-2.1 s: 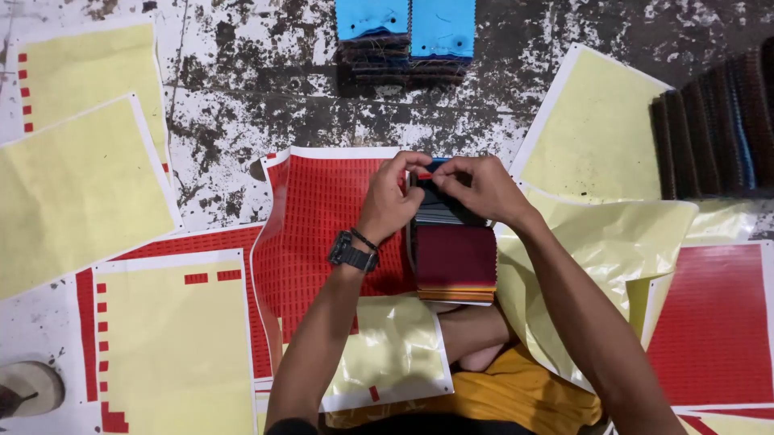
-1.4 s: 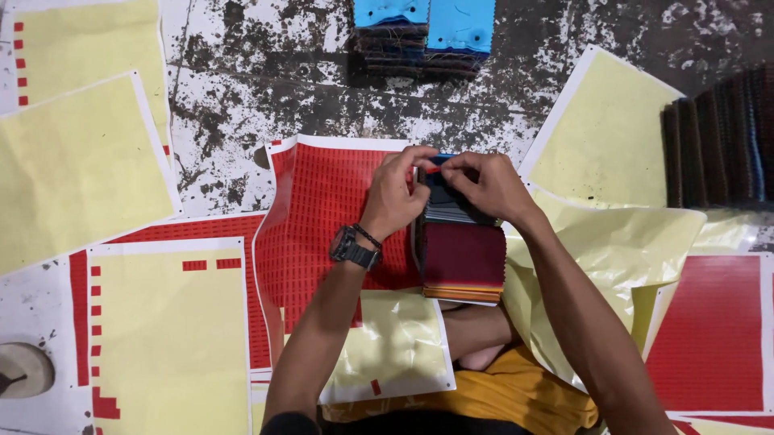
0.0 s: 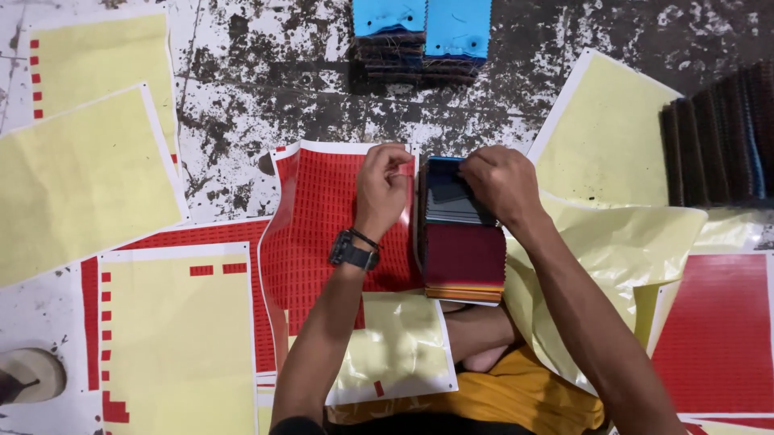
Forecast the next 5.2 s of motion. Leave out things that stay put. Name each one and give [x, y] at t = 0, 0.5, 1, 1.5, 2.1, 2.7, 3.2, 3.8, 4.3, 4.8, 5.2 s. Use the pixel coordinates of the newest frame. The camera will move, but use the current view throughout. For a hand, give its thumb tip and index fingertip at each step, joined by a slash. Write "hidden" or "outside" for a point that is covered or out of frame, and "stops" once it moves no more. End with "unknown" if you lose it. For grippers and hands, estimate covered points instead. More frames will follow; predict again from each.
left hand: [393, 176]/[410, 158] [418, 182]/[440, 157] [411, 178]/[427, 162] [419, 180]/[431, 175] [401, 182]/[413, 168] [424, 171]/[437, 149] [407, 179]/[422, 167] [423, 179]/[435, 170] [403, 170]/[410, 152] [454, 146]/[468, 144] [409, 144]/[420, 139]
right hand: [466, 165]/[470, 175] [455, 185]/[451, 181] [454, 176]/[446, 174] [444, 176]/[440, 171] [458, 170]/[459, 167] [449, 188]/[446, 184] [452, 175]/[446, 173] [453, 179]/[451, 166] [464, 182]/[466, 183] [442, 194]/[432, 184] [453, 185]/[449, 181]

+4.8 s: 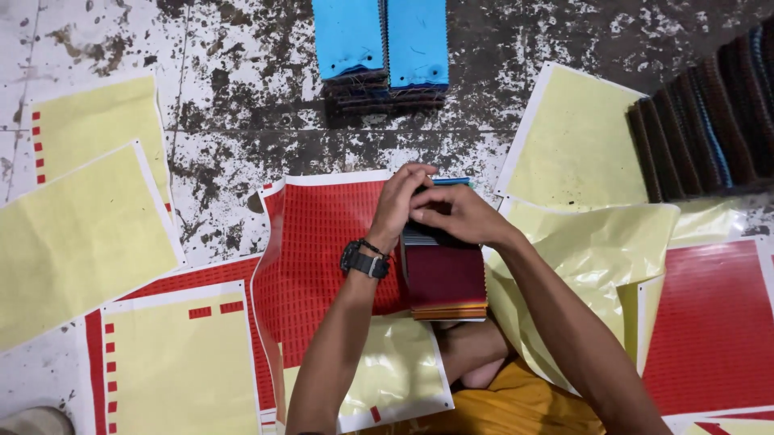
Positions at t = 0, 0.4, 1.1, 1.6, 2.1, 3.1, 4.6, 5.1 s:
left hand: [421, 169]/[436, 166] [380, 172]/[390, 166] [401, 207]/[414, 200] [386, 208]/[392, 202] [393, 172]/[404, 161] [397, 201]/[397, 181] [409, 188]/[414, 181] [393, 196]/[400, 190]
right hand: [414, 216]/[404, 208] [427, 206]/[422, 203] [426, 199]/[421, 194] [436, 193]/[433, 183] [422, 221]/[416, 211] [427, 200]/[424, 195] [444, 196]/[448, 199] [448, 193]/[447, 190]

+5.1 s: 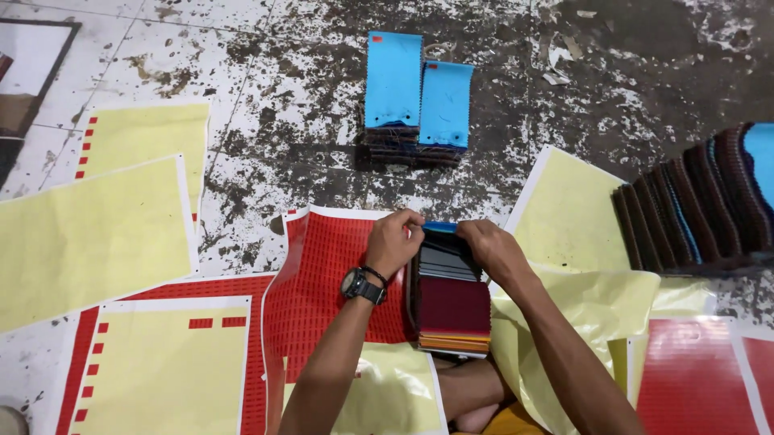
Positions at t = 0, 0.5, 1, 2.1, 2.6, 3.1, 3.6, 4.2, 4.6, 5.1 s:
multicolor fabric swatch book with blue cover: [452, 288] [451, 288] [451, 289] [449, 285] [449, 290] [460, 324] [462, 322] [444, 278] [451, 282] [454, 295]
left hand: [416, 229]/[423, 224] [427, 236]/[434, 230] [426, 230]/[445, 233] [423, 265]/[427, 216] [441, 237]/[437, 222] [443, 338]/[449, 311] [455, 308]/[460, 295] [421, 250]/[423, 210] [447, 239]/[435, 210] [447, 278]/[431, 230]
right hand: [462, 234]/[461, 232] [461, 232]/[460, 232] [451, 263]/[447, 241] [476, 219]/[467, 197] [453, 356]/[420, 358] [457, 343]/[450, 339] [463, 340]/[465, 319] [447, 266]/[448, 240] [460, 256]/[494, 199] [459, 287]/[461, 243]

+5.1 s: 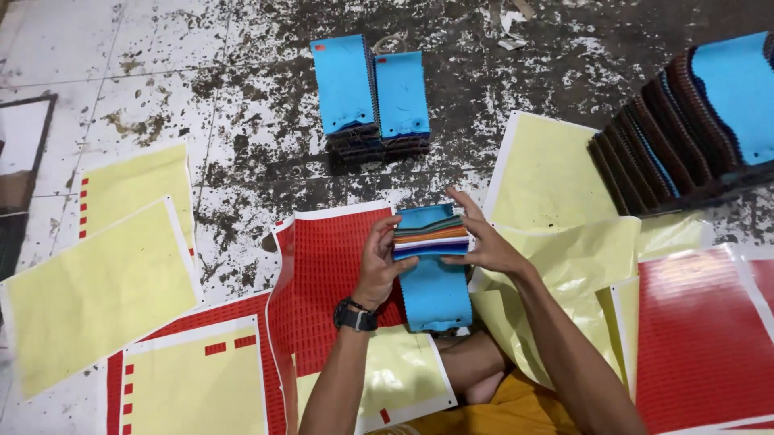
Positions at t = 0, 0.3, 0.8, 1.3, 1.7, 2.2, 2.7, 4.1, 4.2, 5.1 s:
multicolor fabric swatch book with blue cover: [433, 272] [434, 275] [433, 275] [434, 282] [465, 216] [404, 75] [402, 80] [402, 91] stops
multicolor fabric swatch book with blue cover: [424, 214] [424, 214] [424, 214] [424, 214] [424, 214] [424, 214] [424, 214] [431, 260] [431, 258] [421, 253]
half-used red sticker sheet with yellow backing: [694, 341] [694, 341] [694, 341] [694, 341] [694, 341] [694, 341] [694, 341] [694, 341] [694, 341] [616, 316]
left hand: [422, 257]/[399, 215] [425, 251]/[400, 218] [437, 273]/[400, 232] [433, 273]/[396, 235] [437, 275]/[429, 247] [409, 113]/[404, 118] [402, 115]/[393, 134] [422, 233]/[394, 217] [419, 235]/[384, 213] [575, 276]/[566, 274]
right hand: [437, 264]/[431, 222] [433, 266]/[433, 232] [434, 273]/[433, 220] [430, 262]/[431, 242] [502, 184]/[494, 171] [392, 22]/[407, 34] [398, 43]/[400, 49] [443, 207]/[455, 210] [445, 204]/[461, 201] [628, 359]/[633, 345]

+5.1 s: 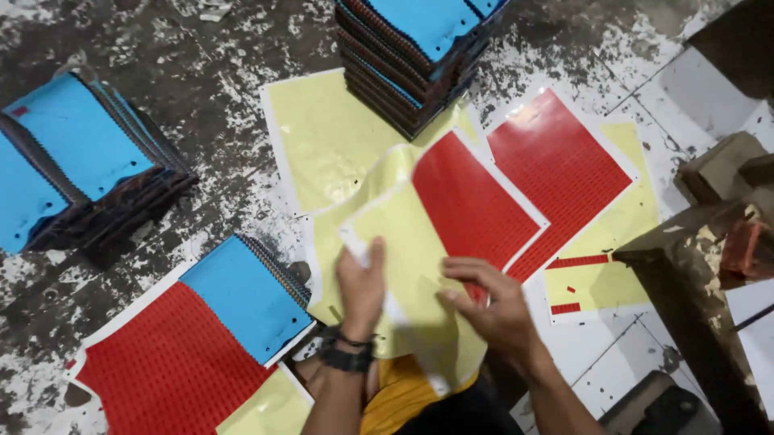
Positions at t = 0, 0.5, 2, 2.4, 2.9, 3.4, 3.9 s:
half-used red sticker sheet with yellow backing: [438, 242] [421, 230] [418, 228] [418, 227] [422, 227] stops
left hand: [378, 240]/[375, 238] [402, 278]/[399, 266] [452, 310]/[450, 313] [461, 320]/[450, 288] [457, 310]/[443, 285] [455, 312]/[432, 274] [446, 311]/[428, 271]
right hand: [445, 293]/[444, 275] [441, 308]/[456, 274] [455, 312]/[466, 299] [461, 330]/[458, 315] [452, 308]/[461, 298] [457, 304]/[468, 291] [452, 309]/[460, 304]

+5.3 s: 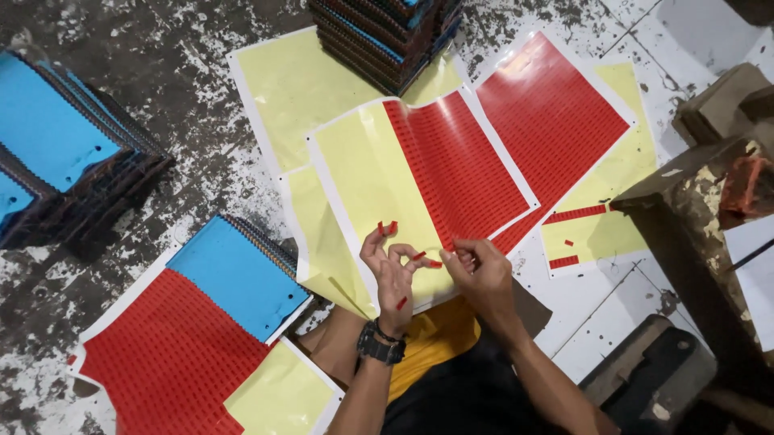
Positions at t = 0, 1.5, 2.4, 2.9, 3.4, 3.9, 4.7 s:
small red sticker: [434, 265] [430, 263] [418, 268] [251, 337] [238, 310] [178, 263] hidden
small red sticker: [393, 226] [391, 229] [381, 234] [207, 324] [162, 328] hidden hidden
small red sticker: [380, 227] [377, 229] [365, 235] hidden hidden hidden hidden
small red sticker: [402, 302] [402, 315] [389, 322] [247, 418] hidden hidden hidden
left hand: [383, 261]/[380, 231] [380, 261]/[378, 233] [359, 267]/[367, 237] [206, 356]/[242, 342] [160, 353]/[210, 321] [170, 300]/[173, 290] [179, 283]/[175, 265]
right hand: [444, 255]/[456, 247] [443, 252]/[455, 243] [421, 312]/[435, 297] [272, 324]/[264, 322] [250, 310]/[246, 309] [184, 260]/[187, 261] [205, 248]/[201, 241]

